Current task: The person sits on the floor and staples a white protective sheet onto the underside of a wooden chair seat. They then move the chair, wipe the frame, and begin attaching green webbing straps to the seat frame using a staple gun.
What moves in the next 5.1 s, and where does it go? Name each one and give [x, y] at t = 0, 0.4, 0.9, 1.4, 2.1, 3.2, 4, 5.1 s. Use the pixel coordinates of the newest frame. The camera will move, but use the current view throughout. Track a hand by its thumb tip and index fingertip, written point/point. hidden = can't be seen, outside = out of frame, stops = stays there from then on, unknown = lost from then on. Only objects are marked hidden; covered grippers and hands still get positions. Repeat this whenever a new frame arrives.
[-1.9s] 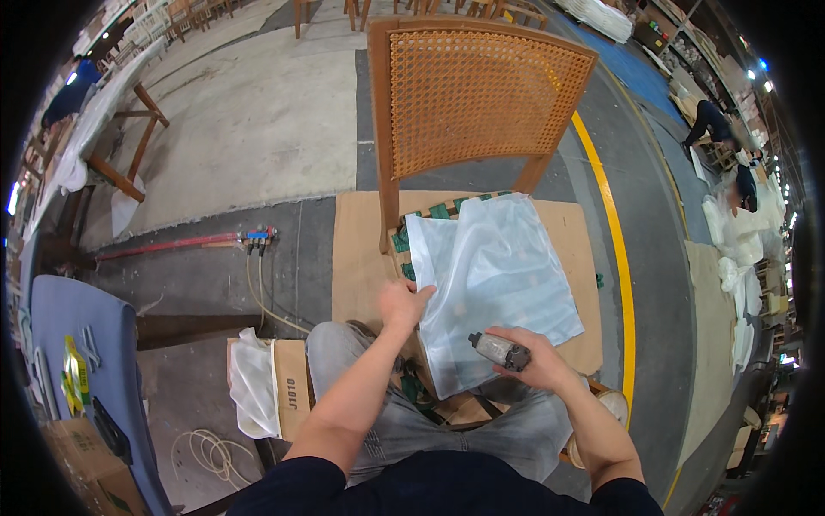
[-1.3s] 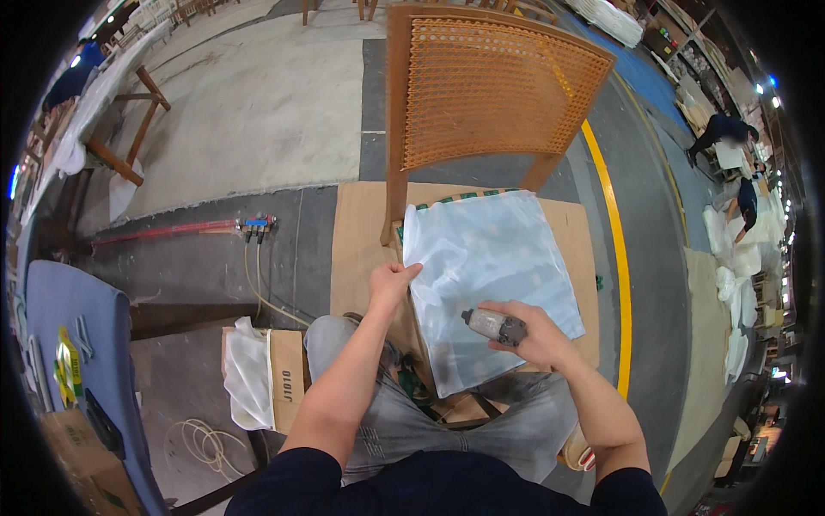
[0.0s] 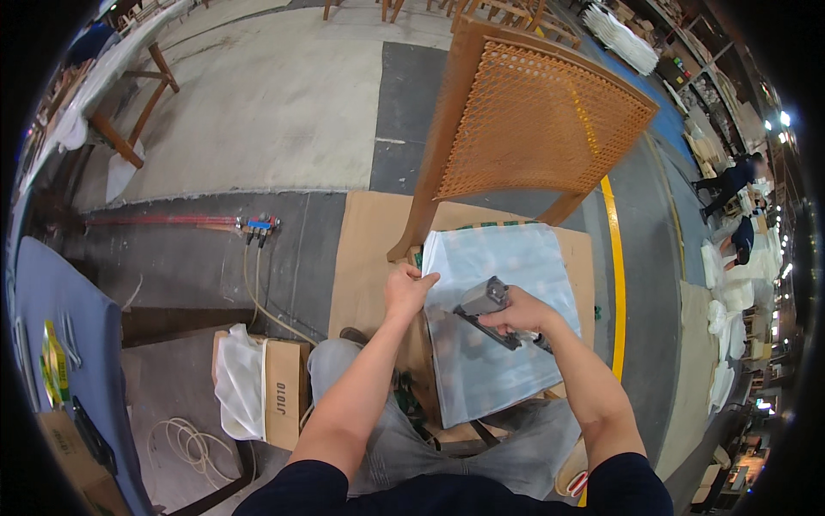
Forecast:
pneumatic staple gun: [490, 313] [508, 305] [503, 302] [503, 302] [503, 302] [503, 302] [441, 243] [462, 281]
left hand: [432, 275]/[420, 278] [427, 261]/[427, 266] [431, 258]/[434, 257] [429, 251]/[428, 257] [424, 258]/[418, 258] [417, 256]/[405, 259] [416, 254]/[407, 255] [433, 288]/[411, 276]
right hand: [480, 323]/[479, 309] [505, 301]/[514, 302] [438, 250]/[434, 230] [432, 240]/[438, 234] [428, 249]/[429, 244] [516, 286]/[523, 276] [448, 273]/[446, 253] [468, 301]/[452, 268]

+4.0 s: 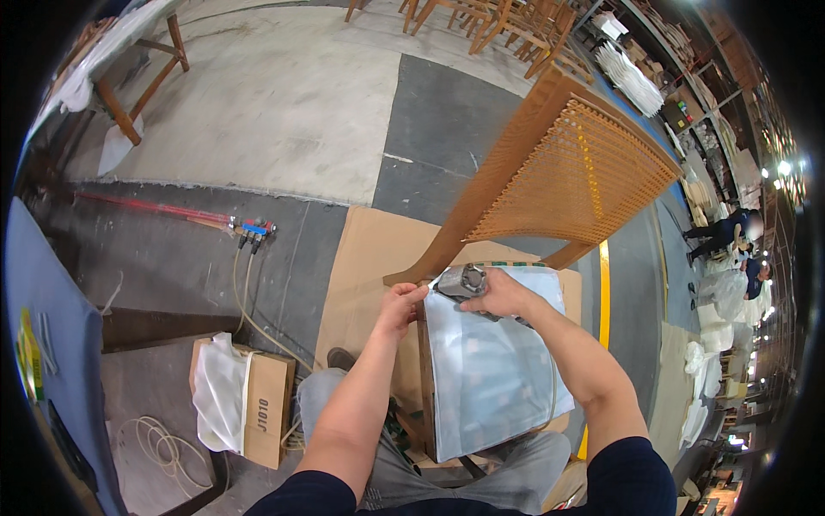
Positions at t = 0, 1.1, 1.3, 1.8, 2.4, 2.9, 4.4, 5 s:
wooden cane-back chair: [522, 248] [522, 248] [522, 248] [522, 248] [522, 248] [522, 248] [567, 251] [578, 331]
white protective sheet: [494, 357] [493, 361] [495, 355] [493, 354] [493, 354] [493, 354] [549, 340] [555, 385]
pneumatic staple gun: [462, 283] [481, 324] [460, 320] [477, 322] [628, 482] [560, 489] [555, 498] [555, 498]
left hand: [429, 286]/[418, 286] [442, 323]/[418, 306] [438, 328]/[416, 302] [428, 322]/[416, 298] [438, 299]/[433, 297] [399, 367]/[395, 348] [663, 91]/[656, 96] [720, 176]/[712, 194]
right hand: [462, 312]/[461, 291] [480, 343]/[469, 308] [460, 340]/[445, 308] [474, 336]/[464, 302] [643, 461]/[635, 459] [576, 477]/[568, 477] [561, 396]/[550, 394] [611, 394]/[598, 394]

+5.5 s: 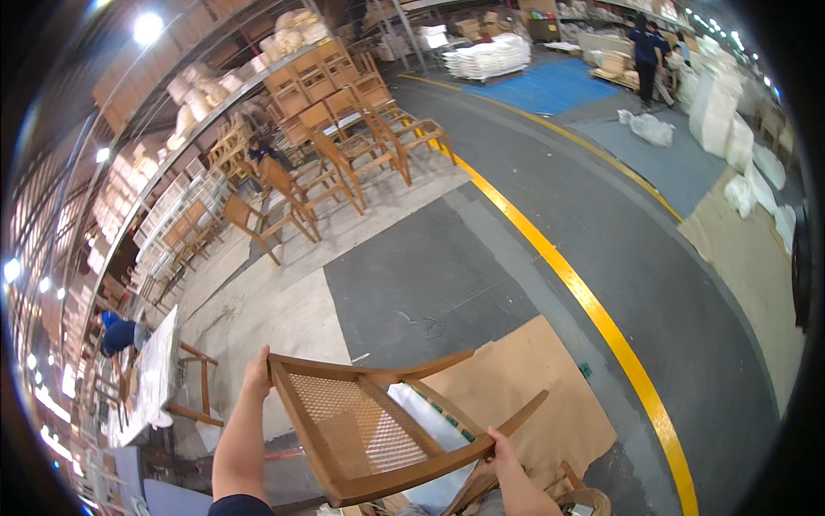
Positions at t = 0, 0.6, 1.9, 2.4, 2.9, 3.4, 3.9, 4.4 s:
wooden cane-back chair: [400, 419] [365, 437] [597, 112] [550, 64] [488, 78] [475, 64] [453, 57] [434, 61]
white protective sheet: [425, 451] [391, 432] hidden [539, 8] hidden hidden hidden hidden
left hand: [274, 345]/[280, 352] [237, 398]/[236, 406] [434, 158]/[439, 161] [436, 89]/[438, 89] [428, 64]/[428, 64] [428, 52]/[428, 52] [413, 51]/[413, 49] [401, 52]/[399, 51]
right hand: [488, 425]/[487, 429] [440, 388]/[444, 388] unknown

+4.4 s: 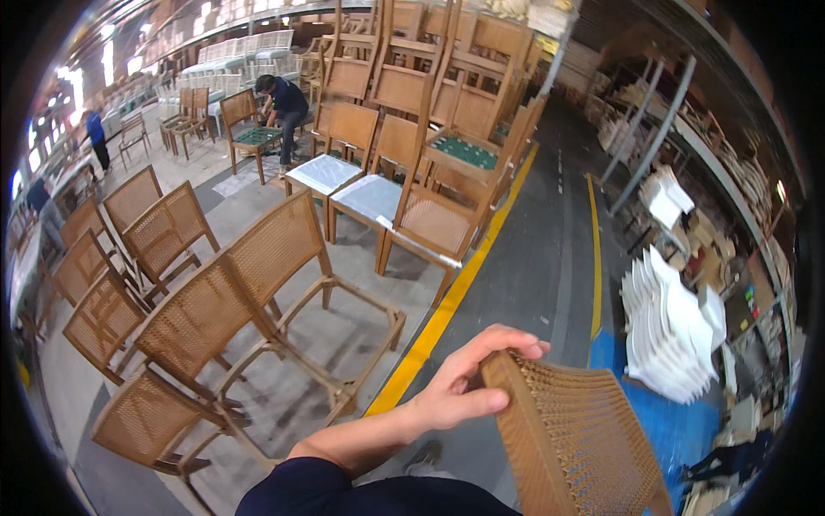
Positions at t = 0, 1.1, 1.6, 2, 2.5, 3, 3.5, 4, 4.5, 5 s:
wooden cane-back chair: [586, 445] [480, 32] [369, 45] [332, 68] [331, 53] [360, 83] [363, 89] [372, 86] [380, 89] [380, 93]
left hand: [506, 399]/[534, 341] [345, 1]/outside [266, 53]/[262, 50] [242, 104]/[247, 100] [285, 120]/[293, 120] [315, 148]/[324, 156] [308, 76]/[319, 78] [341, 72]/[340, 72] [352, 88]/[350, 87] [352, 98]/[351, 95]

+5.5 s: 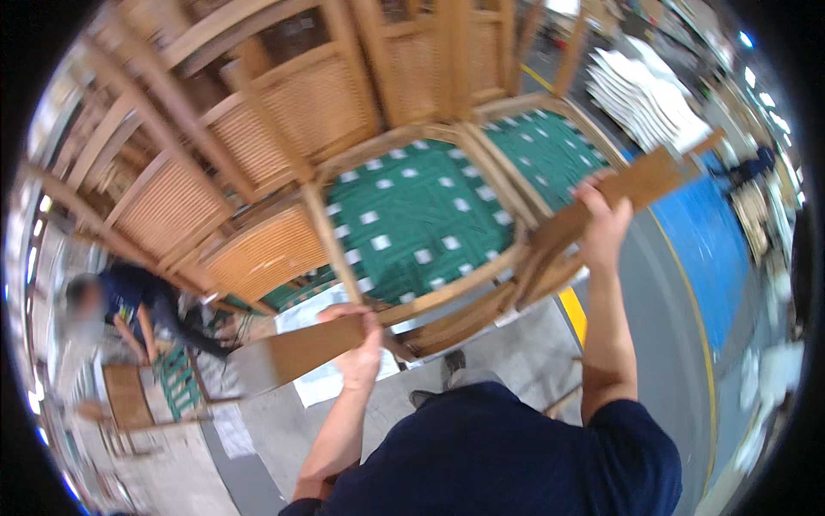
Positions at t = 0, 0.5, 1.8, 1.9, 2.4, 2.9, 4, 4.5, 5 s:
wooden cane-back chair: [419, 239] [405, 220] [358, 244] stops
bunch of small white pads: hidden hidden hidden hidden [269, 276] [300, 254] [264, 302] [294, 360] [310, 334]
left hand: [369, 315]/[354, 311] [403, 312]/[373, 292] [238, 467]/[239, 463] [245, 451]/[246, 447] [263, 354]/[265, 351] [260, 340]/[264, 332] [261, 367]/[263, 359] [267, 435]/[270, 428] [263, 472]/[265, 471]
right hand: [588, 185]/[596, 178] [568, 253]/[554, 246] [265, 380]/[267, 371] [255, 368]/[258, 358] [273, 295]/[274, 277] [303, 264]/[304, 241] [269, 300]/[269, 298] [310, 362]/[315, 344] [331, 343]/[333, 311]

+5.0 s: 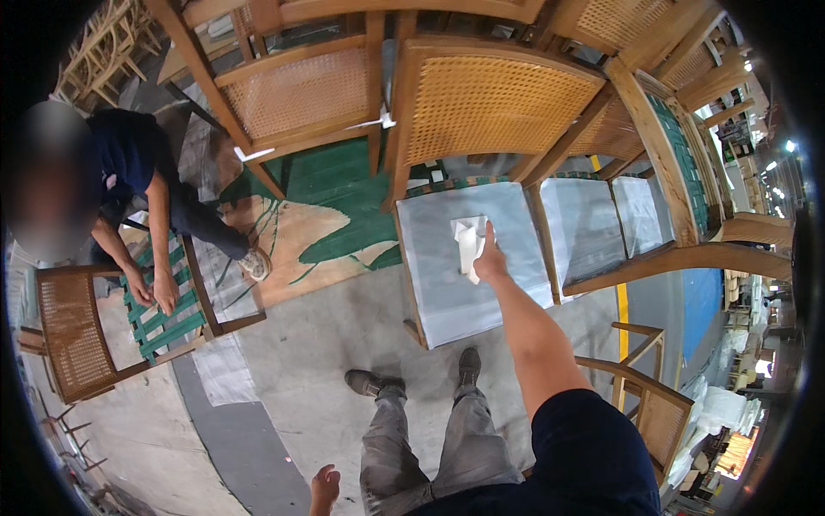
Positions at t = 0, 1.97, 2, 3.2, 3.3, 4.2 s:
wooden cane-back chair: [670, 181] [764, 181] [760, 177] [733, 160] [731, 161] [785, 207]
bunch of small white pads: [469, 243] [537, 242] stops
small white rectangular pad: hidden [684, 138] [682, 134] [666, 90] [665, 90] [684, 105]
left hand: [339, 465]/[334, 458] [574, 140]/[569, 147] [575, 136]/[570, 143] [588, 98]/[586, 103] [589, 100]/[585, 102] [593, 68]/[599, 75]

